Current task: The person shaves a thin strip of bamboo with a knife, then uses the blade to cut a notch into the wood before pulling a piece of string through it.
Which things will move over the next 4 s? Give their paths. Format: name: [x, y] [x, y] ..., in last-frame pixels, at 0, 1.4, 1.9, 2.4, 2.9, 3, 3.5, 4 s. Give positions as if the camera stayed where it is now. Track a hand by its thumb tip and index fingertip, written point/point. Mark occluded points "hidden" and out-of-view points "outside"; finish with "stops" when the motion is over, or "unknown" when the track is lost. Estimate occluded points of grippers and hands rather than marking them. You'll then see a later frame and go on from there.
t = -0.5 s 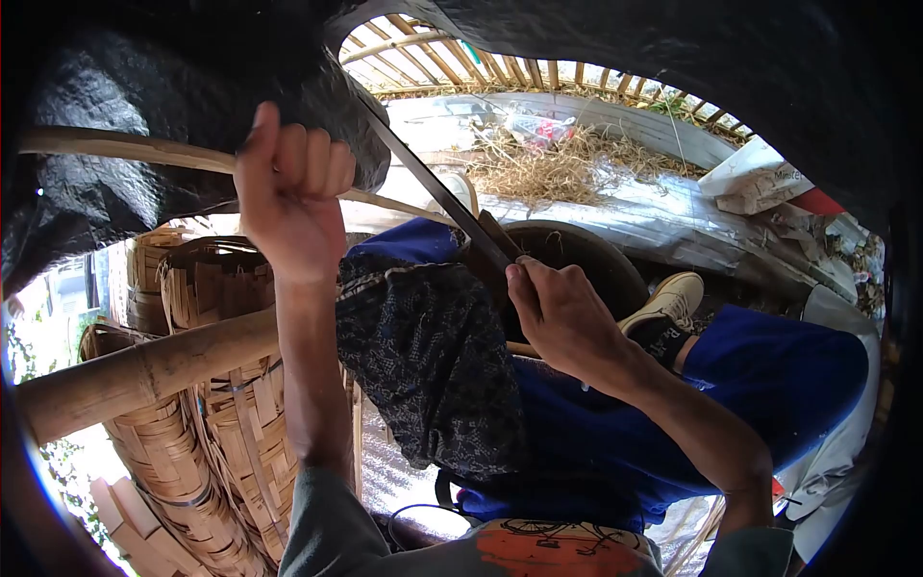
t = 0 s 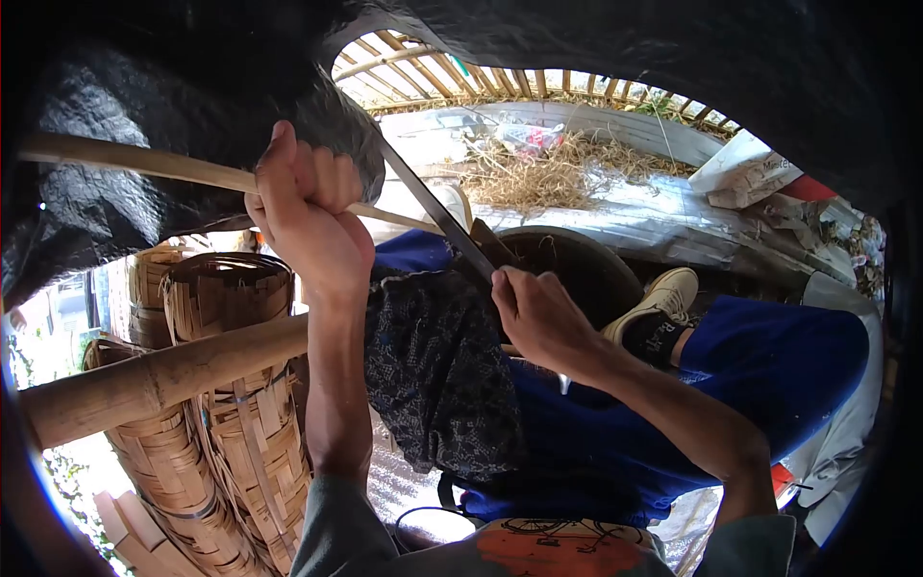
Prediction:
thin bamboo strip: [248, 182] [261, 194] [295, 210] [309, 198] [298, 201] [292, 199] [283, 204] [310, 193]
long dark-bladed knife: [453, 231] [468, 221] [466, 227] [465, 218] [463, 203] [459, 241] [480, 246] [483, 239]
left hand: [280, 129]/[290, 209] [246, 142]/[272, 208] [298, 170]/[317, 220] [296, 162]/[316, 209] [290, 162]/[312, 209] [285, 164]/[307, 209] [285, 169]/[312, 215] [309, 155]/[330, 208]
right hand: [498, 281]/[506, 300] [513, 270]/[528, 294] [509, 278]/[525, 296] [504, 267]/[515, 283] [499, 253]/[510, 265] [503, 290]/[514, 301] [516, 292]/[529, 303] [520, 275]/[532, 286]

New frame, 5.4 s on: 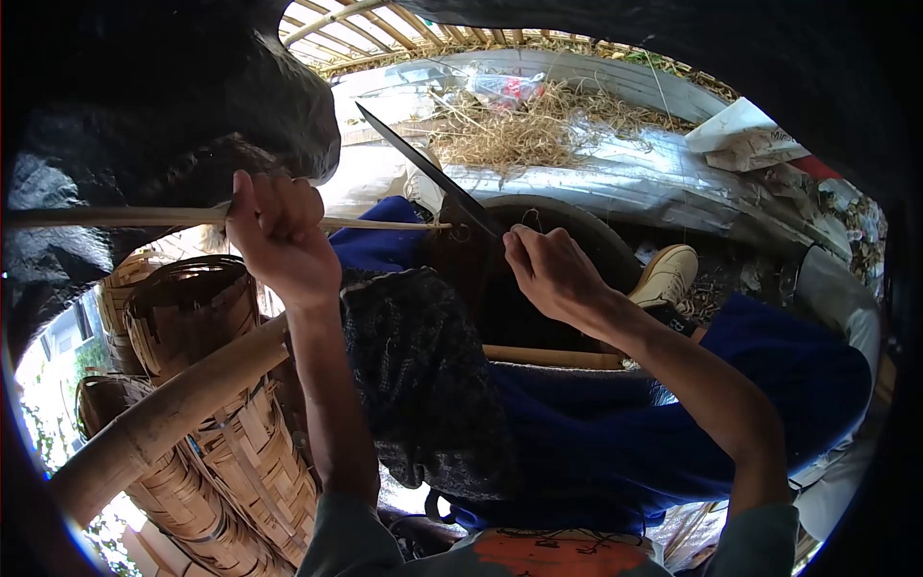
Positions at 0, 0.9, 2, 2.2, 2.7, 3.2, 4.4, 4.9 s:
thin bamboo strip: [221, 216] [234, 246] [232, 234] [226, 239] [230, 232] [224, 237] [227, 220] [213, 244]
long dark-bladed knife: [461, 199] [447, 179] [424, 186] [454, 206] [432, 213] [426, 187] [446, 204] [492, 199]
left hand: [232, 180]/[265, 231] [236, 192]/[269, 248] [231, 188]/[266, 239] [230, 192]/[262, 241] [235, 181]/[267, 236] [229, 194]/[256, 246] [235, 174]/[262, 234] [216, 204]/[243, 253]
right hand: [505, 244]/[523, 259] [512, 230]/[527, 249] [482, 228]/[498, 244] [506, 247]/[520, 257] [485, 261]/[497, 268] [475, 233]/[489, 244] [502, 245]/[511, 246] [533, 243]/[542, 248]

